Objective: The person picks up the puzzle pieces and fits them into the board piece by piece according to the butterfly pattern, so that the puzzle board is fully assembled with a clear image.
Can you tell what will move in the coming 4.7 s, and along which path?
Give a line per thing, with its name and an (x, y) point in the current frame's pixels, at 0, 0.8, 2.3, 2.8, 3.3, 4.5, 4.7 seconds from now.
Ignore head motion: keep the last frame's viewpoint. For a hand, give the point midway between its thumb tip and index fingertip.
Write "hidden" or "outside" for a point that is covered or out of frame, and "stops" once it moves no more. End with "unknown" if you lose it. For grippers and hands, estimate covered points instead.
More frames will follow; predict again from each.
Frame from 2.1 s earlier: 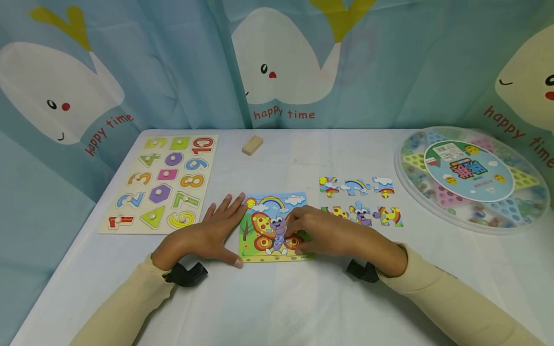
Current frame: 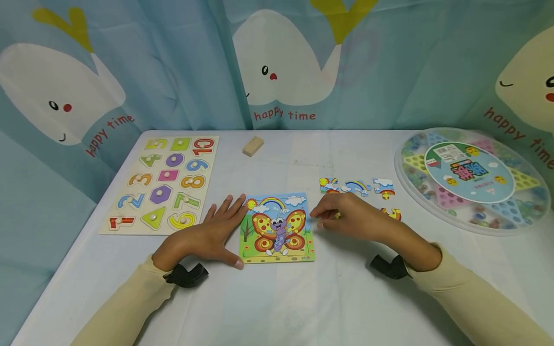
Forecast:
puzzle piece with tree and wing: hidden (334, 216) (335, 215) (333, 215) (332, 213) (296, 213) (292, 213)
right hand: (327, 222) (342, 211) (342, 211) (341, 211) (340, 208) (303, 208) (298, 207)

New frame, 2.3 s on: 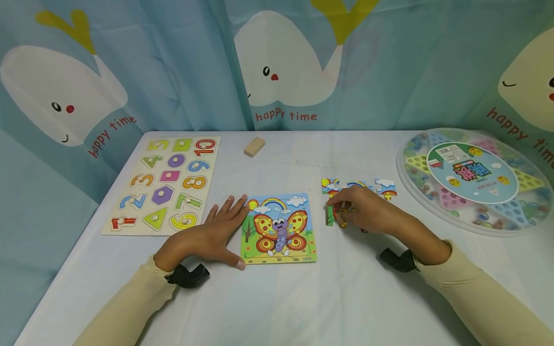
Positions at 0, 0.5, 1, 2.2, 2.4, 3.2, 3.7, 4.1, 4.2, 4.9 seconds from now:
puzzle piece with tree and wing: (337, 215) (335, 215) (334, 214) (298, 214) (293, 214) (260, 225) (256, 226) stops
right hand: (344, 212) (342, 212) (342, 209) (304, 209) (299, 208) (267, 217) (261, 222) stops

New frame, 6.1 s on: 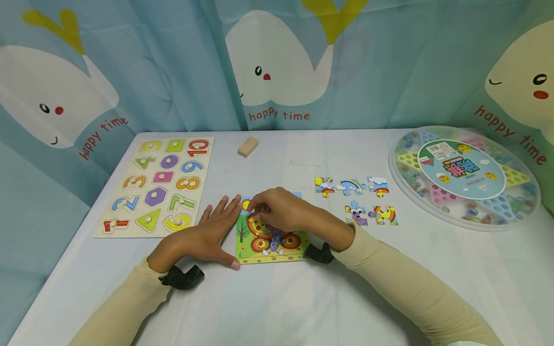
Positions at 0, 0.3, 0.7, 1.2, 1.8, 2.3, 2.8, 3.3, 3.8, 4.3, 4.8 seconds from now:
right hand: (263, 216) (274, 212) (289, 206) (313, 199) (335, 201) (360, 203) (370, 206) (368, 207) (365, 211) stops

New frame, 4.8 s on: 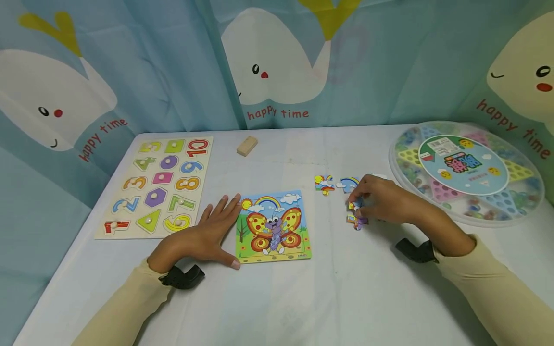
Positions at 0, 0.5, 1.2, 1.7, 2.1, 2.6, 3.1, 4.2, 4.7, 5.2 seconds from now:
puzzle piece with purple butterfly face: (357, 215) (355, 216) (348, 215) (336, 214) (321, 215) (300, 218) (284, 221) (273, 226) stops
right hand: (364, 210) (365, 207) (359, 204) (346, 202) (330, 203) (310, 205) (291, 210) (274, 214) (278, 212) (278, 210)

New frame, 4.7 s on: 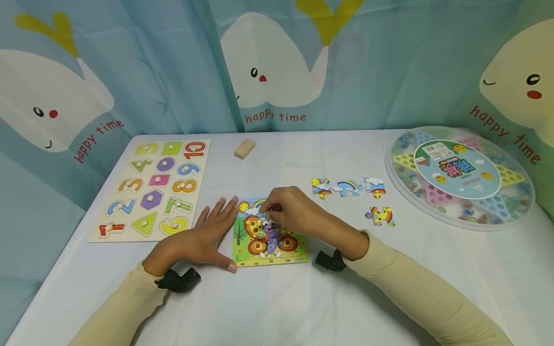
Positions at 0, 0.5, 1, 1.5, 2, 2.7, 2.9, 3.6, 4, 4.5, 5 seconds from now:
right hand: (275, 215) (276, 213) (275, 215) (274, 215) (281, 210) (301, 204) (307, 203) (335, 204) (351, 199) (372, 202) (391, 203)

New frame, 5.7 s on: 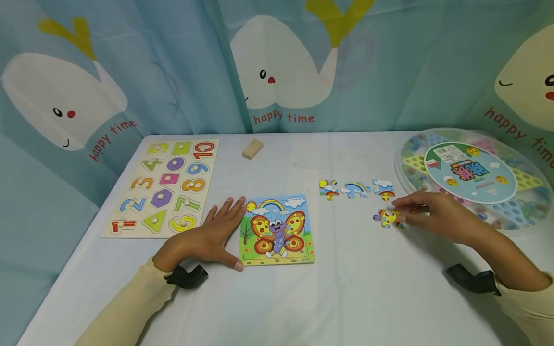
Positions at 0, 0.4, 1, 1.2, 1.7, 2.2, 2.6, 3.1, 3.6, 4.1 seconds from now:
puzzle piece with yellow spotted wing: (390, 218) (389, 218) (388, 218) (390, 216) (388, 217) (388, 219) (388, 214) (380, 212) (368, 211) (354, 212)
right hand: (409, 213) (405, 214) (400, 219) (401, 218) (402, 215) (400, 215) (402, 211) (391, 209) (378, 207) (364, 209)

